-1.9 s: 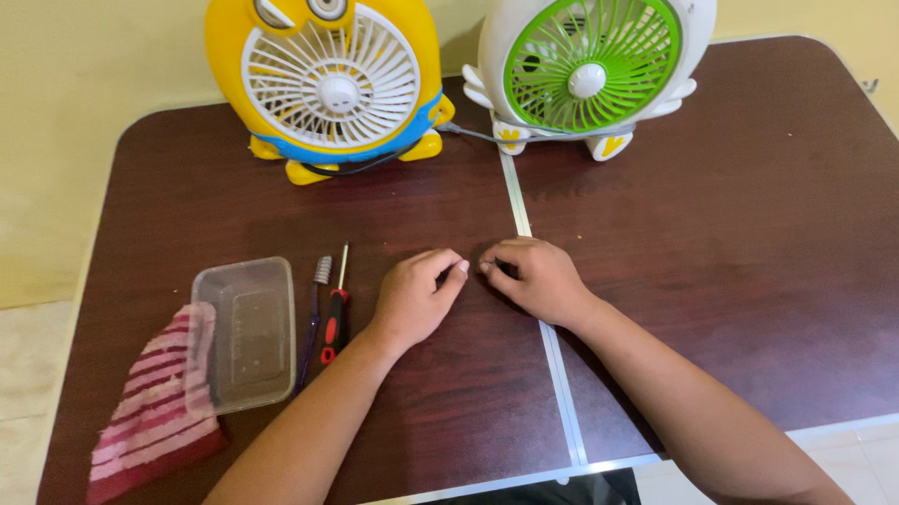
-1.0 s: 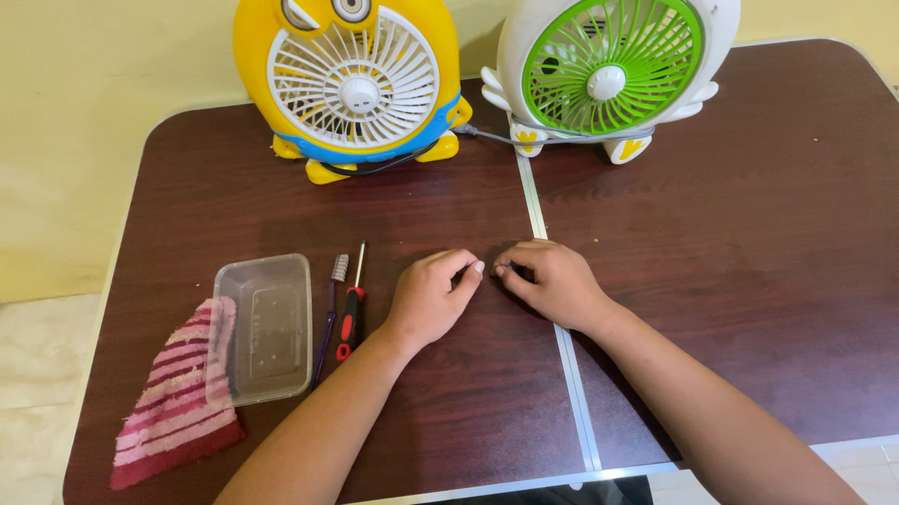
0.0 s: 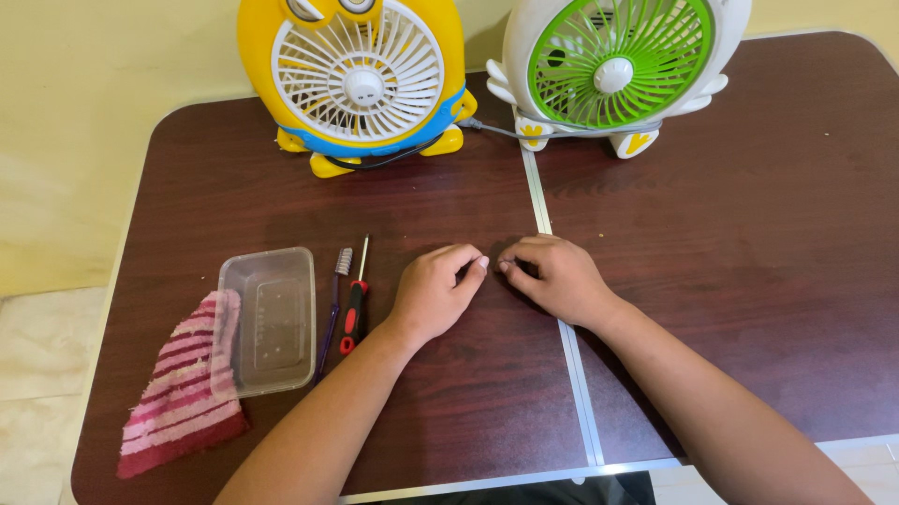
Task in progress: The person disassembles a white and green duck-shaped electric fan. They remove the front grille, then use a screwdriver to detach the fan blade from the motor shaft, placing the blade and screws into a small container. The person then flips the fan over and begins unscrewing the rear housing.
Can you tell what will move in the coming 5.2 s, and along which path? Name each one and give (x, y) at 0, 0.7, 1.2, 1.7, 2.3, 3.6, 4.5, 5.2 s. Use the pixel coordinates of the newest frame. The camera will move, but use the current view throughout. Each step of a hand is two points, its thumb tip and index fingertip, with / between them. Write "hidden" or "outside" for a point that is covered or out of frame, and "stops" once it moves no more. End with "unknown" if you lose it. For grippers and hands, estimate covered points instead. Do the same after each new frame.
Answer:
white and green duck-shaped fan: (617, 65) (617, 65) (617, 65) (617, 65) (616, 49) (636, 65) (652, 97) (615, 131)
white round fan knob: (612, 76) (612, 76) (612, 76) (612, 76) (607, 82) (628, 102) (643, 125) (616, 150)
grey power cord with plug: (537, 136) (537, 136) (537, 136) (537, 136) (551, 141) (569, 158) (583, 193) (557, 243)
left hand: (485, 260)/(479, 265) (484, 252)/(480, 254) (497, 235)/(497, 234) (522, 157)/(511, 129) (521, 135)/(503, 110) (535, 118)/(507, 90) (550, 144)/(522, 111) (520, 190)/(498, 160)
right hand: (503, 267)/(502, 264) (517, 255)/(515, 249) (560, 230)/(554, 222) (652, 157)/(661, 140) (676, 124)/(692, 105) (701, 111)/(721, 94) (723, 116)/(752, 110) (705, 135)/(721, 127)

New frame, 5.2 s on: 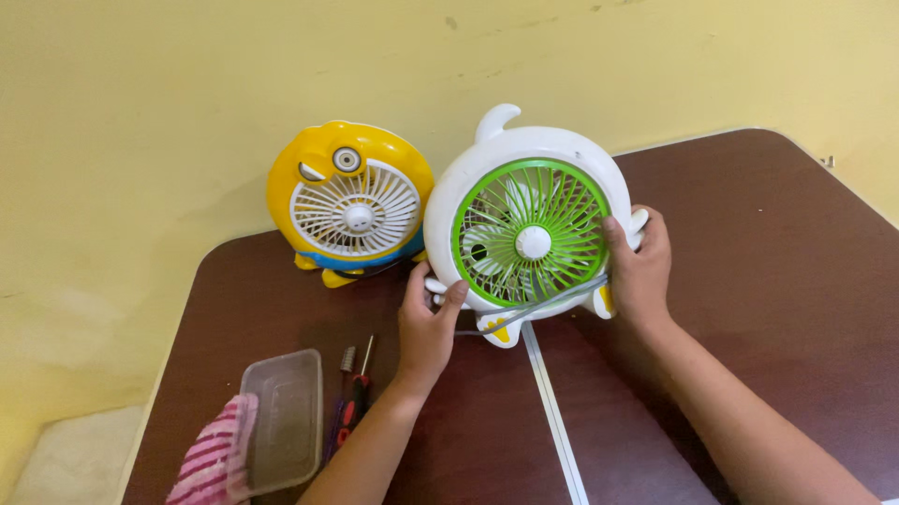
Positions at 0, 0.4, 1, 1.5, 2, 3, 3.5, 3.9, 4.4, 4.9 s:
white and green duck-shaped fan: (528, 229) (502, 278) (491, 339) (487, 319) (500, 288) (542, 279) (567, 291) (583, 276) (587, 250) (593, 273)
white round fan knob: (532, 243) (505, 289) (493, 353) (486, 330) (499, 298) (543, 289) (572, 300) (584, 282) (588, 255) (597, 280)
grey power cord with plug: (506, 321) (489, 385) (471, 446) (471, 416) (474, 413) (496, 366) (466, 357) (449, 362) (469, 379) (444, 358)
left hand: (465, 281)/(447, 257) (429, 330)/(416, 294) (396, 370)/(392, 314) (401, 367)/(357, 332) (465, 426)/(452, 410) (498, 407)/(481, 391) (462, 370)/(462, 339) (409, 356)/(433, 352) (482, 383)/(491, 390) (448, 348)/(452, 371)
right hand: (607, 220)/(622, 212) (590, 268)/(605, 241) (572, 326)/(584, 267) (568, 308)/(583, 269) (587, 303)/(602, 263) (634, 294)/(642, 256) (660, 300)/(661, 267) (672, 295)/(679, 261) (677, 281)/(679, 258) (687, 302)/(682, 277)

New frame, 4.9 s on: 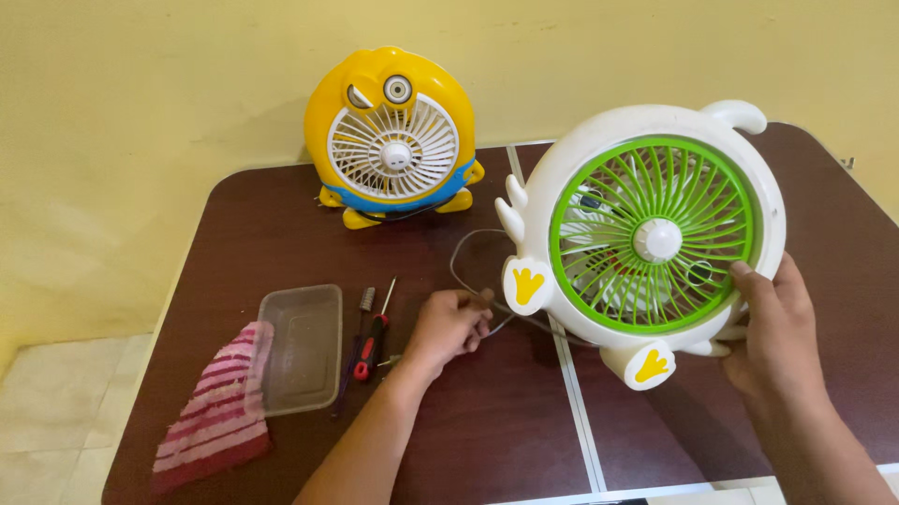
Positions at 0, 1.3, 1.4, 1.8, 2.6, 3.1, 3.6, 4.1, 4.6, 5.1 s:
white and green duck-shaped fan: (653, 233) (699, 282) (697, 284) (671, 285) (574, 272) (522, 296) (486, 282) (490, 282) (458, 257) (473, 272)
white round fan knob: (657, 240) (696, 289) (696, 293) (669, 292) (577, 273) (524, 295) (486, 278) (486, 276) (451, 251) (471, 265)
grey power cord with plug: (485, 302) (507, 260) (513, 242) (536, 221) hidden hidden hidden (582, 382) (618, 388) (655, 320)
left hand: (488, 294)/(488, 317) (518, 290)/(516, 284) (518, 272)/(522, 265) (525, 257)/(531, 241) (462, 286)/(454, 259) (395, 291)/(417, 297) (360, 295)/(379, 296) (363, 296)/(388, 298) (340, 286)/(372, 279) (348, 293)/(376, 294)
right hand: (743, 272)/(739, 249) (786, 319)/(787, 297) (785, 322)/(787, 300) (762, 317)/(763, 296) (666, 280)/(656, 259) (621, 297)/(602, 281) (567, 380)/(565, 358) (593, 352)/(591, 352) (600, 348)/(602, 356) (663, 293)/(678, 291)

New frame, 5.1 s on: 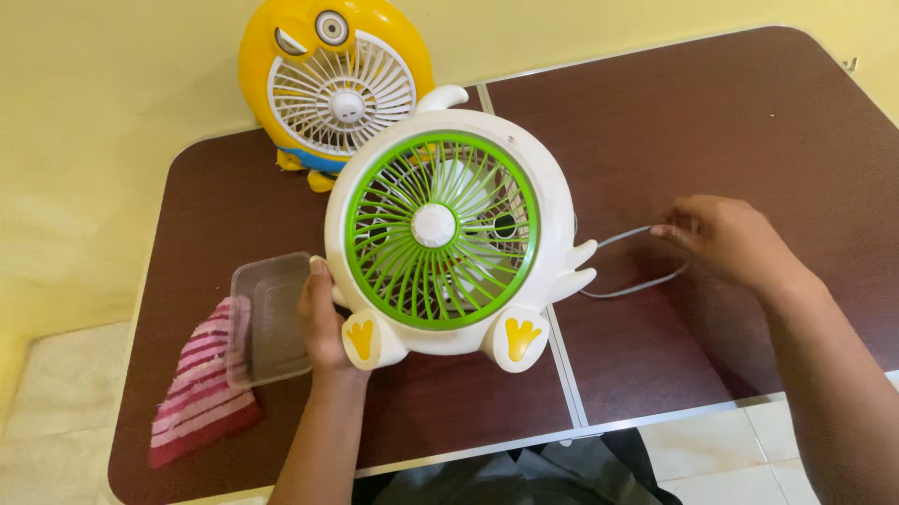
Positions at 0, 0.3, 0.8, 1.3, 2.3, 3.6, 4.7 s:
white and green duck-shaped fan: (445, 231) (472, 246) (471, 251) (482, 256) (471, 257) (472, 262) (475, 269)
white round fan knob: (433, 224) (466, 241) (465, 241) (475, 244) (461, 244) (461, 244) (465, 255)
grey power cord with plug: (646, 260) (632, 239) (617, 234) (601, 235) (352, 259) (427, 173) (427, 173)
left hand: (313, 269)/(344, 266) (344, 272)/(372, 277) (350, 281)/(380, 280) (363, 285)/(389, 286) (351, 228)/(328, 249) (451, 225)/(436, 192) (459, 260)/(465, 242)
right hand: (654, 231)/(670, 226) (636, 214)/(649, 212) (630, 213)/(627, 204) (605, 267)/(599, 256) (511, 256)/(488, 214) (479, 265)/(489, 221) (482, 286)/(485, 237)

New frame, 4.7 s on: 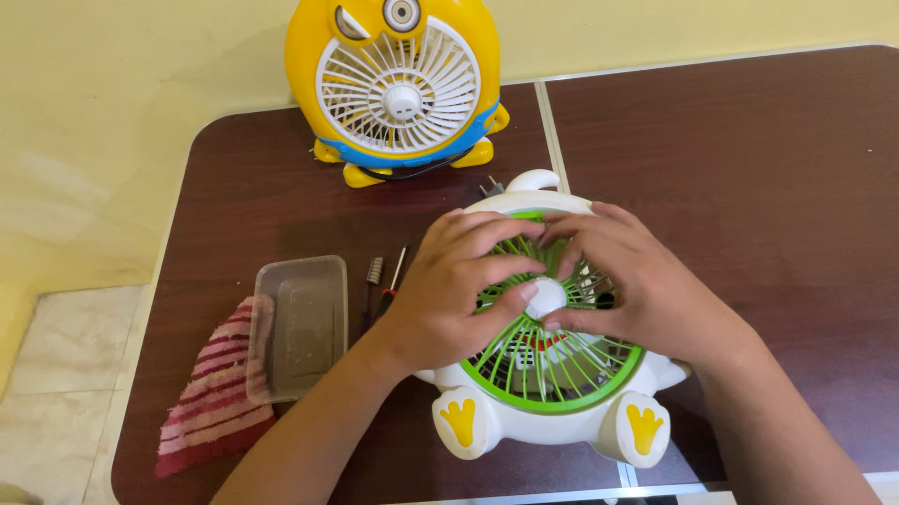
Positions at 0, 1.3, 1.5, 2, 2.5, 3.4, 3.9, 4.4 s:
left hand: (529, 295)/(536, 275) (500, 290)/(534, 281) (504, 292)/(543, 277) (503, 282)/(533, 283) (502, 292)/(538, 281) (502, 281)/(533, 275) (543, 334)/(555, 282) (561, 342)/(545, 294)
right hand: (549, 326)/(561, 272) (559, 323)/(568, 253) (561, 328)/(559, 252) (568, 323)/(564, 252) (551, 328)/(555, 245) (567, 326)/(554, 249) (566, 337)/(552, 263) (575, 347)/(551, 267)

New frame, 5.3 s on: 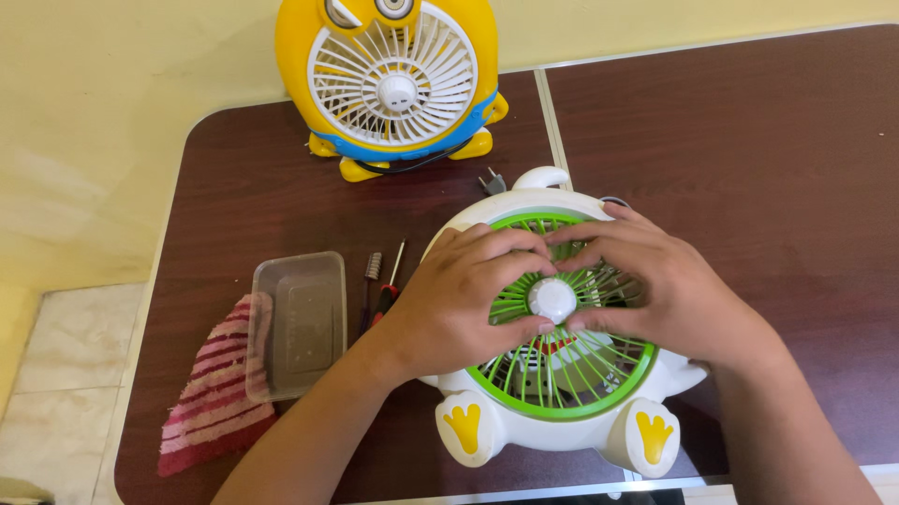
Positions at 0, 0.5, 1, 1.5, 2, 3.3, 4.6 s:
white round fan knob: (552, 300) (549, 300) (554, 304) (550, 302) (549, 300) (552, 304) (599, 265)
left hand: (547, 335)/(549, 276) (548, 336)/(544, 266) (553, 338)/(553, 288) (542, 345)/(551, 283) (527, 275)/(529, 262) (528, 268)/(524, 263) (539, 291)/(541, 264)
right hand: (572, 330)/(567, 267) (576, 320)/(569, 268) (586, 302)/(590, 284) (574, 322)/(594, 269) (575, 315)/(584, 255) (573, 336)/(561, 270) (616, 295)/(611, 237)

